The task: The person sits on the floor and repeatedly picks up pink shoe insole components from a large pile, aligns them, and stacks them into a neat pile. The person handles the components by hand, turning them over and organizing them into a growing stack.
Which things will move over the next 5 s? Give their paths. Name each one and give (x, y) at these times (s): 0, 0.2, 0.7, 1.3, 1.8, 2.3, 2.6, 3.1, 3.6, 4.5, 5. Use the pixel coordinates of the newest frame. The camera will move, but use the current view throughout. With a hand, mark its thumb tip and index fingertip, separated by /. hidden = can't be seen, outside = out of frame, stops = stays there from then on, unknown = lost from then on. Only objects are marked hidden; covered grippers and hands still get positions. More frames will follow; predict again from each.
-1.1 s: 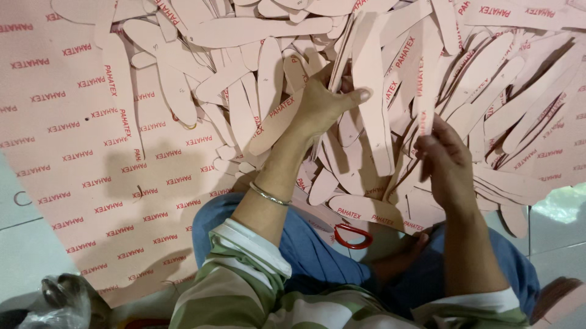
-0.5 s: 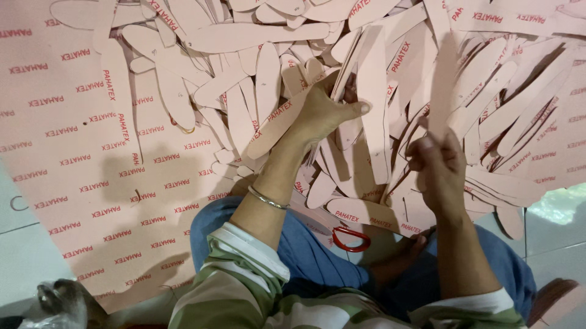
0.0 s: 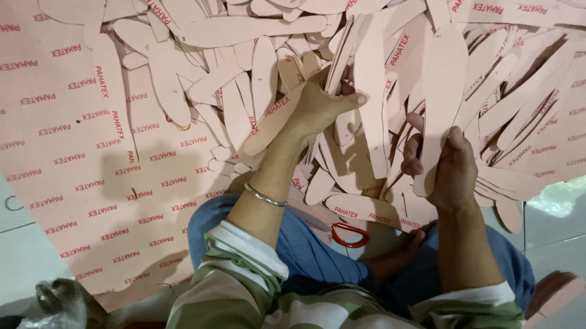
stack of pink insoles: (352, 90) (351, 88) (341, 78) (334, 85) (335, 88) (343, 97) (343, 100) (346, 99) (343, 97) (368, 142) (363, 135)
pink insole with red lettering: (441, 108) (442, 107) (459, 89) (459, 89) hidden hidden hidden hidden hidden hidden hidden
plain pink insole: hidden hidden (473, 101) (471, 107) (461, 124) (492, 113) (473, 115) (473, 110) (528, 124) (393, 129) (385, 130)
curved pink insole: hidden hidden hidden hidden hidden (502, 71) (495, 78) (493, 78) (434, 64) stops
left hand: (371, 95)/(359, 74) (371, 93)/(359, 75) (359, 88)/(350, 70) (363, 97)/(354, 80) (371, 89)/(361, 90) (365, 76)/(371, 100) (369, 81)/(373, 102) (370, 84)/(375, 103) (368, 83)/(374, 103) (389, 109)/(398, 111) (380, 103)/(406, 123)
right hand: (457, 127)/(411, 120) (456, 126)/(410, 117) (400, 135)/(392, 122) (446, 106)/(488, 89) (483, 108)/(485, 89) (513, 113)/(521, 104) (499, 114)/(511, 102) (475, 126)/(476, 117) (562, 130)/(561, 122) (367, 172)/(357, 175) (367, 158)/(377, 136)

